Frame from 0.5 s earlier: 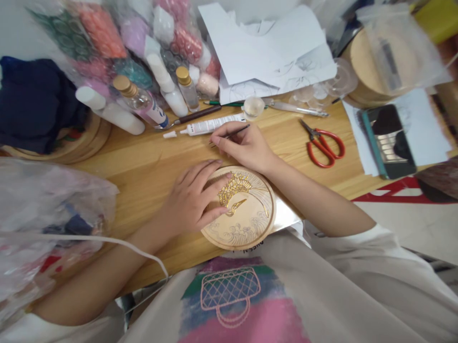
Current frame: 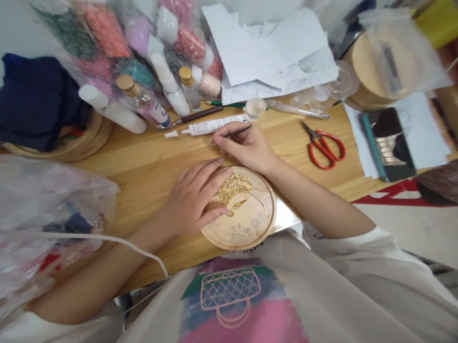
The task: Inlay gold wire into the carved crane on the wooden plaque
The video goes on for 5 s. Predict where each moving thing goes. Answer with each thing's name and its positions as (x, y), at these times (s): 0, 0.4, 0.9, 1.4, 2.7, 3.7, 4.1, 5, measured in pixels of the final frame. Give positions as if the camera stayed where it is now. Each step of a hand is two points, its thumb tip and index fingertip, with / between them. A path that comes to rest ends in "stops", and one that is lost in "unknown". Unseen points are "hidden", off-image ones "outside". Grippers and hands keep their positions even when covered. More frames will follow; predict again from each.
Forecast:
black tweezers: (238, 131) (237, 131) (236, 130) (255, 123) (260, 131) (249, 148) (246, 152) (246, 154)
left hand: (228, 208)/(231, 172) (229, 208)/(232, 177) (212, 194)/(204, 153) (153, 153)/(146, 154) (199, 162)/(203, 164) (216, 170)/(217, 172) stops
right hand: (212, 138)/(213, 143) (212, 138)/(213, 143) (212, 138)/(213, 142) (233, 127)/(230, 129) (233, 134)/(235, 141) (221, 157)/(221, 161) (220, 165)/(220, 168) (222, 167)/(223, 169)

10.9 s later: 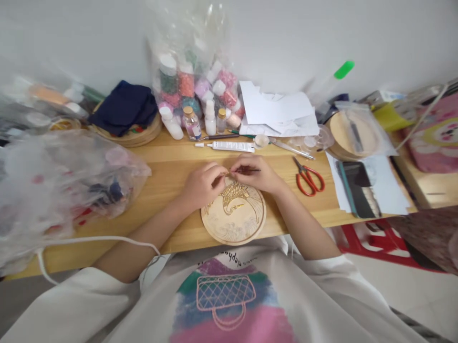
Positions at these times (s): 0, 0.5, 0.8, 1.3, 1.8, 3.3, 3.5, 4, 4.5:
black tweezers: (246, 170) (248, 171) (248, 172) (247, 174) (260, 167) (253, 176) (256, 174) (260, 175) (260, 167)
left hand: (222, 176)/(228, 176) (223, 177)/(230, 177) (226, 175)/(228, 176) (225, 174)/(227, 176) (225, 173)/(226, 177) (230, 182)/(232, 183) (229, 181)/(233, 181) (235, 185)/(235, 188) (231, 182)/(236, 180)
right hand: (232, 175)/(232, 176) (233, 175)/(232, 176) (233, 174)/(232, 176) (232, 174)/(230, 177) (241, 165)/(239, 167) (237, 180)/(235, 183) (238, 180)/(237, 182) (242, 191)/(241, 188) (240, 180)/(240, 176)

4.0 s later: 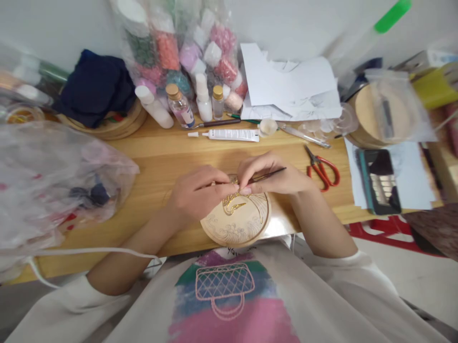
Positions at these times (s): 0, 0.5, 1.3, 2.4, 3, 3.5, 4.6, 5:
black tweezers: (265, 175) (265, 166) (264, 154) (265, 153) (269, 149) hidden hidden hidden
left hand: (233, 188)/(235, 191) (230, 183)/(235, 181) (226, 174)/(227, 178) (227, 175)/(230, 182) (228, 169)/(232, 174) unknown
right hand: (243, 195)/(241, 192) (240, 182)/(241, 176) (241, 160)/(243, 159) (240, 158)/(242, 158) (244, 154)/(246, 153) unknown

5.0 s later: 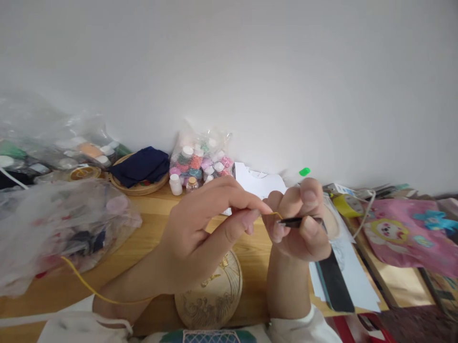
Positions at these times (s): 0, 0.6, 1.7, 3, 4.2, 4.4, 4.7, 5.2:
black tweezers: (297, 221) (298, 218) (308, 229) (312, 230) (312, 232) (313, 233) (312, 232) (306, 222)
thin gold wire: (111, 301) (111, 303) (122, 297) (125, 296) (123, 297) (123, 297) (124, 297) (121, 313)
left hand: (258, 212)/(274, 219) (256, 213)/(273, 223) (265, 217)/(280, 228) (266, 218)/(281, 230) (261, 212)/(278, 219) (263, 213)/(278, 217) (261, 212)/(276, 218) (261, 216)/(275, 228)
right hand: (305, 215)/(309, 208) (309, 206)/(303, 204) (323, 223)/(319, 219) (319, 230)/(326, 216) (316, 233)/(327, 220) (314, 232)/(328, 222) (311, 229)/(334, 222) (318, 222)/(314, 214)

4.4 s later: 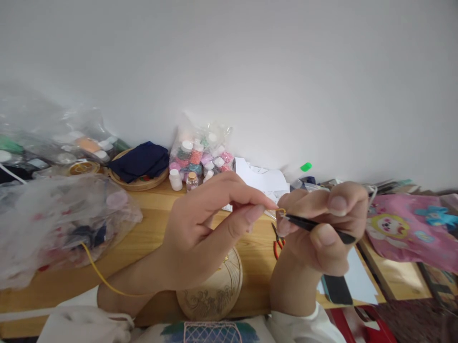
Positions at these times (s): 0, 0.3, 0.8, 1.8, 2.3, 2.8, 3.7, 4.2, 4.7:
black tweezers: (316, 227) (316, 226) (310, 216) (299, 226) (298, 224) (299, 224) (300, 222) (305, 226) (311, 232)
thin gold wire: (119, 292) (121, 291) (118, 307) (87, 296) (90, 298) (91, 299) (104, 292) (129, 305) (135, 305)
left hand: (265, 207)/(280, 211) (263, 206)/(279, 212) (263, 210)/(277, 222) (263, 217)/(279, 228) (266, 217)/(274, 231) (266, 215)/(276, 230) (275, 219)/(279, 234) (273, 226)/(290, 225) (275, 231)/(301, 232)
right hand: (318, 226)/(333, 216) (315, 223)/(340, 216) (322, 216)/(318, 208) (328, 226)/(303, 218) (326, 222)/(303, 218) (331, 219)/(303, 218) (328, 222)/(307, 222) (324, 230)/(303, 221) (330, 238)/(307, 227)

